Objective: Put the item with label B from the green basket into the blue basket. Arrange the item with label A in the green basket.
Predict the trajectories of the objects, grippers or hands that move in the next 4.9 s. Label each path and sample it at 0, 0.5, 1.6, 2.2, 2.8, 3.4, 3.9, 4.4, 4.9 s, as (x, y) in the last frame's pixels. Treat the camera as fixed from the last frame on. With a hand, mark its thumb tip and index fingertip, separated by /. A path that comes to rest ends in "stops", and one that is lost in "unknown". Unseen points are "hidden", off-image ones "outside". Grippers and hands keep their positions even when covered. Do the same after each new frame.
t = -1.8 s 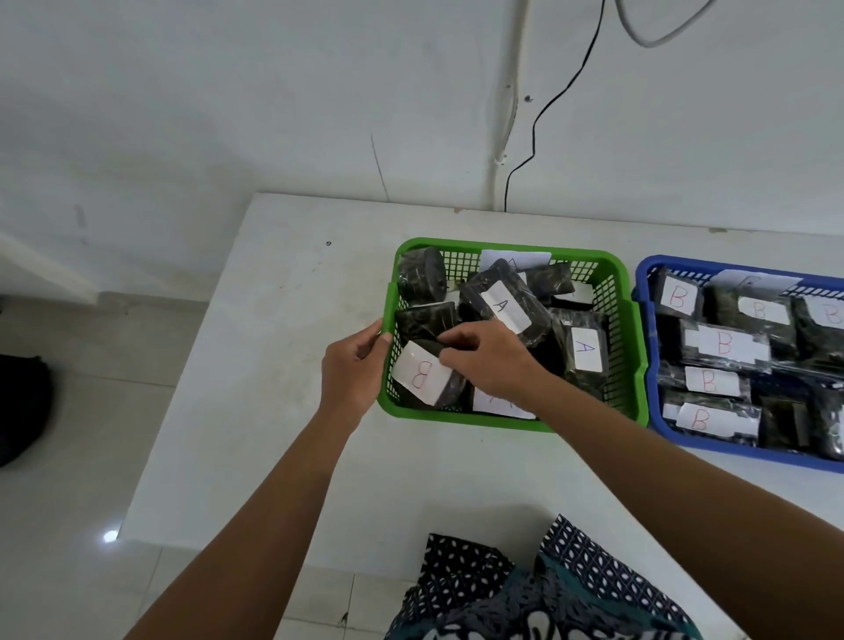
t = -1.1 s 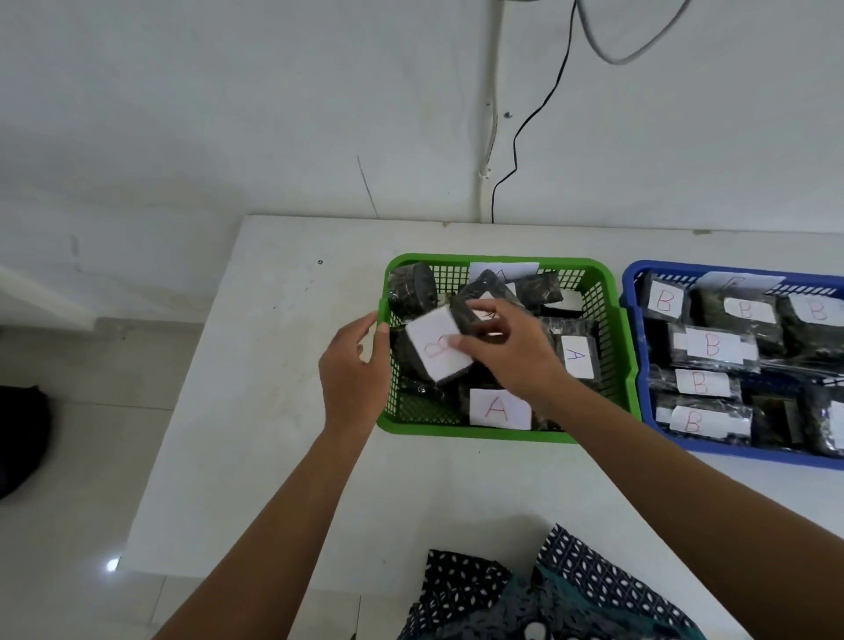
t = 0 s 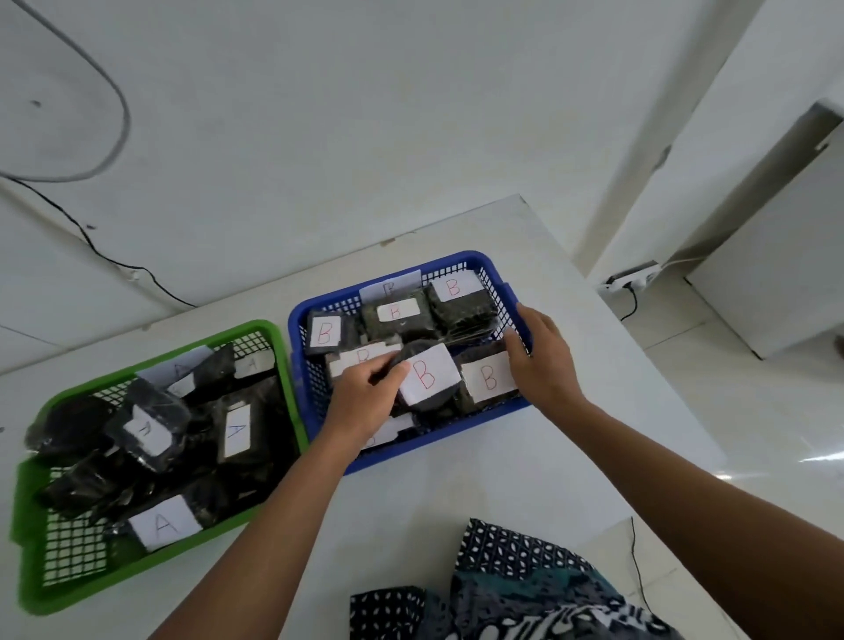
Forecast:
black packet with red B label: (426, 373) (492, 373) (513, 373) stops
large packet with black A label: (149, 425) (149, 425) (149, 425) (142, 422) (104, 455) stops
black packet with blue A label: (241, 429) (241, 429) (241, 429) (224, 432) (221, 445) stops
small packet with red A label: hidden hidden hidden hidden (220, 380) (220, 380) (208, 384) (161, 364) (132, 346)
left hand: (403, 361)/(403, 351) (479, 349)/(472, 339) (187, 413)/(175, 388) (174, 445)/(170, 423) (127, 359)/(133, 350) (135, 368)/(143, 367) (135, 365)/(144, 367) (112, 348)/(124, 347) (128, 343)/(151, 341)
right hand: (509, 329)/(513, 307) (526, 315)/(506, 329) (235, 369)/(235, 339) (219, 447)/(232, 410) (209, 368)/(226, 347) (201, 414)/(199, 409) (195, 386)/(215, 366) (157, 366)/(177, 336) (141, 338)/(155, 314)

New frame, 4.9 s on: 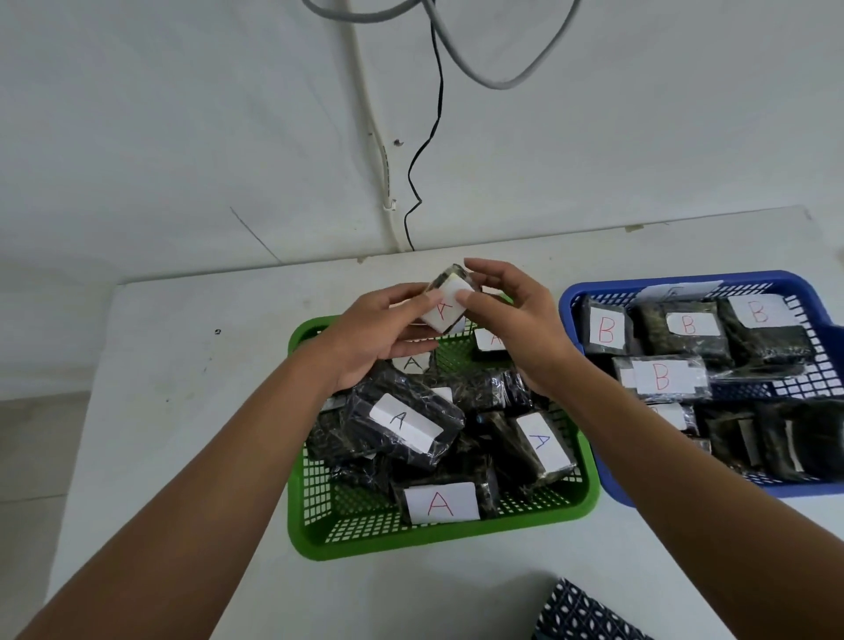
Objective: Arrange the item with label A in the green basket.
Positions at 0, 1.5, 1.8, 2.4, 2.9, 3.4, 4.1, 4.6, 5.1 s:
small packet with red A label: (448, 301) (453, 345) (455, 346) (455, 346) (455, 346) (455, 346) hidden hidden hidden
rounded black packet with red A label: (332, 369) (332, 369) (332, 369) (332, 369) (330, 360) (333, 356) (465, 329) (479, 331) (479, 331)
left hand: (436, 294)/(443, 294) (413, 310)/(411, 303) (435, 306)/(434, 302) (306, 316)/(301, 300) (293, 339)/(296, 330) (293, 345)/(302, 337) (289, 353)/(294, 343) stops
right hand: (460, 294)/(465, 266) (462, 344)/(461, 315) (534, 311)/(527, 298) (360, 338)/(358, 321) (312, 351)/(338, 357) (341, 330)/(356, 327) (477, 296)/(477, 285) (352, 359)/(362, 356) (360, 362)/(372, 348)

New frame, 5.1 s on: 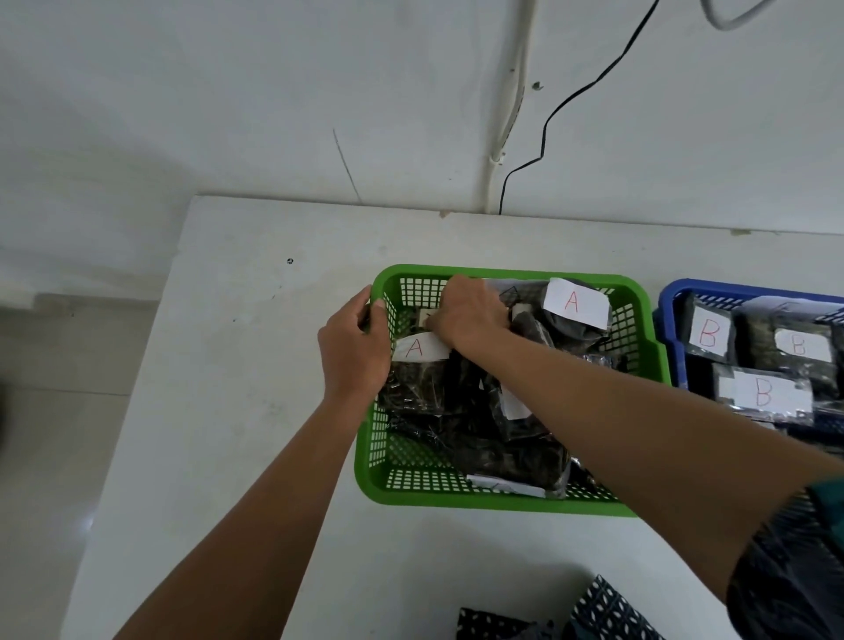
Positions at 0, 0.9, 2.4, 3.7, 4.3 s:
dark packet with red A label: (419, 358) (436, 316) (455, 396) stops
flat packet with red A label: hidden hidden (477, 311) (506, 312) (506, 312)
slim black packet with red A label: hidden hidden hidden (438, 346) (409, 305)
left hand: (373, 297)/(384, 289) (373, 300)/(381, 289) (374, 301)/(392, 297) (401, 347)/(396, 319) (391, 323)/(389, 303)
right hand: (434, 318)/(447, 307) (440, 305)/(433, 286) (471, 278)/(487, 283) (432, 331)/(432, 330) (442, 400)/(454, 377)

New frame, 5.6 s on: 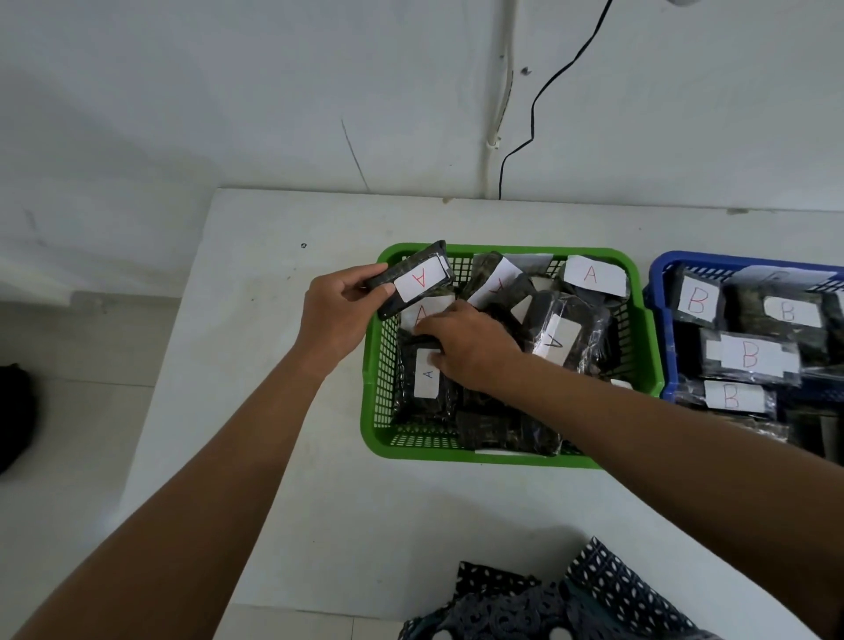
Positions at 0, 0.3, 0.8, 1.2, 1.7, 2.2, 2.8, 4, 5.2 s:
black packet with large red A label: (501, 434) (501, 434) (501, 434) (501, 434) (501, 434) (508, 434) (486, 362) (422, 361) (430, 366)
flat packet with red A label: (496, 282) (496, 282) (496, 282) (496, 282) (496, 282) (496, 282) (496, 282) (496, 282) (480, 272)
slim black packet with red A label: (413, 278) (412, 280) (423, 292) (441, 339) (428, 397) (438, 411) stops
left hand: (388, 288)/(384, 264) (387, 286)/(384, 263) (393, 291)/(401, 267) (385, 292)/(366, 265) (371, 345)/(374, 319) (372, 346)/(380, 322) (372, 346)/(378, 320) (369, 347)/(380, 320) (375, 299)/(371, 281)
right hand: (432, 355)/(417, 324) (441, 376)/(431, 334) (464, 263)/(474, 245) (447, 318)/(437, 313) (431, 374)/(426, 364) (480, 429)/(445, 422) (487, 315)/(463, 309) (420, 365)/(413, 334) (471, 272)/(473, 268)

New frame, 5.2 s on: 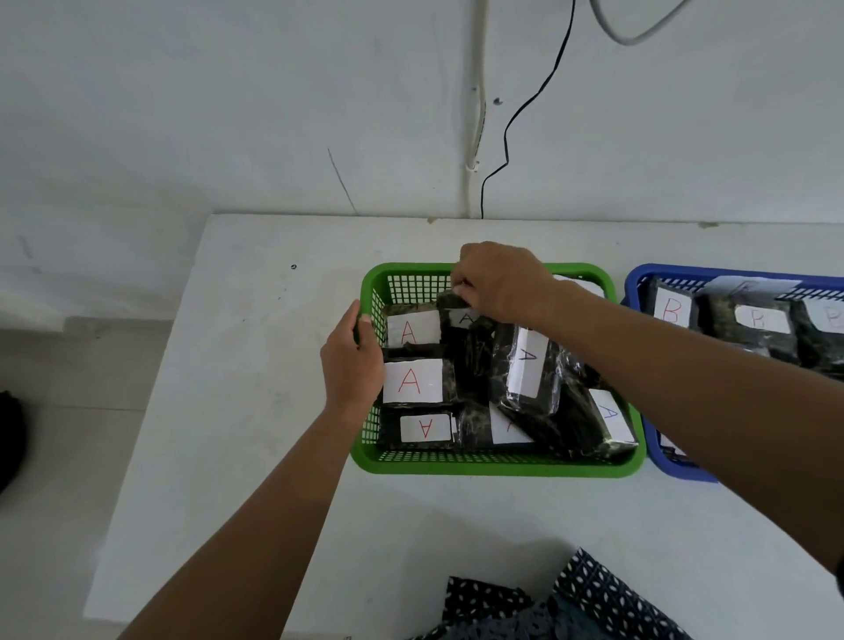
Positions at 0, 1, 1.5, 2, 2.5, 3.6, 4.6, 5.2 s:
large packet with black A label: (527, 366) (527, 366) (527, 366) (527, 366) (514, 399) (499, 392) (420, 424) (420, 424)
black packet with large red A label: (417, 381) (417, 381) (417, 381) (417, 381) (417, 381) (411, 373) (416, 357) (416, 357)
flat packet with red A label: (462, 288) (421, 306) (422, 319) (439, 316) stops
narrow black packet with red A label: hidden hidden hidden (529, 341) (514, 310) (514, 310) (520, 328) (501, 346)
left hand: (362, 316)/(358, 299) (361, 315)/(362, 301) (362, 315)/(357, 298) (440, 269)/(438, 250) (428, 269)/(431, 253) (407, 398)/(418, 346) (452, 283)/(452, 253) (450, 270)/(453, 256)
right hand: (454, 288)/(456, 284) (431, 283)/(436, 274) (427, 293)/(442, 283) (491, 311)/(491, 296) (493, 380)/(488, 354) (490, 374)/(484, 347) (519, 341)/(539, 297) (514, 371)/(509, 319)

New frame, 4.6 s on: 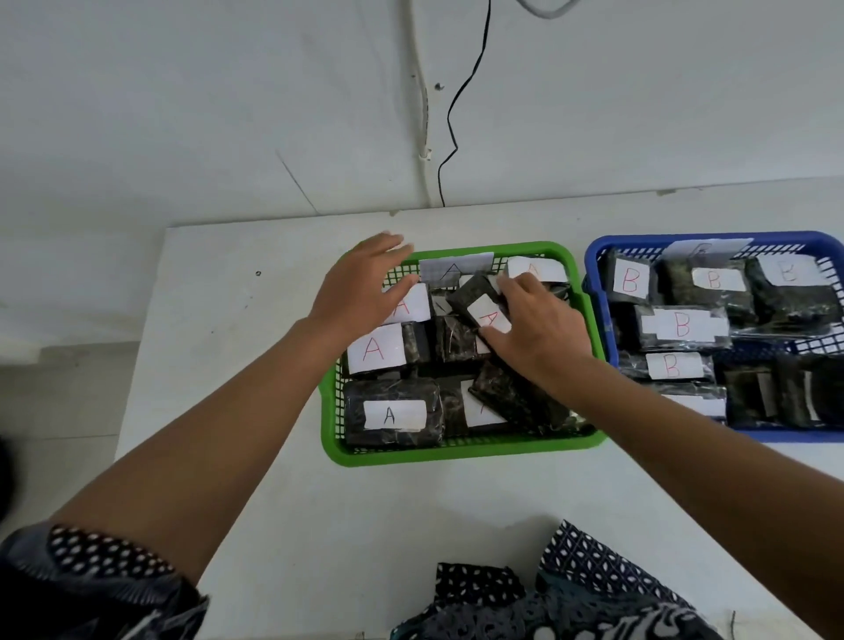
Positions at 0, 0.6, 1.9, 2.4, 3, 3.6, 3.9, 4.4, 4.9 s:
rounded black packet with red A label: (538, 273) (538, 273) (538, 273) (524, 276) (456, 280) (432, 288) (437, 289) (531, 296) (543, 291)
flat packet with red A label: (409, 305) (409, 305) (368, 317) (375, 318) stops
narrow black packet with red A label: (484, 311) (467, 332) hidden (471, 358) (471, 358) (471, 358) (471, 358) (479, 361) (482, 365)
left hand: (412, 274)/(409, 244) (410, 261)/(412, 247) (371, 259)/(366, 252) (373, 259)/(371, 250) (375, 262)/(374, 252) (374, 263)/(373, 253) (375, 264)/(373, 253) (493, 369)/(488, 335) (490, 370)/(487, 340)
right hand: (483, 325)/(500, 280) (482, 355)/(472, 304) (369, 305)/(374, 295) (512, 291)/(518, 263) (451, 317)/(454, 265) (419, 304)/(430, 275) (428, 318)/(436, 274) (521, 330)/(544, 257) (531, 359)/(547, 339)

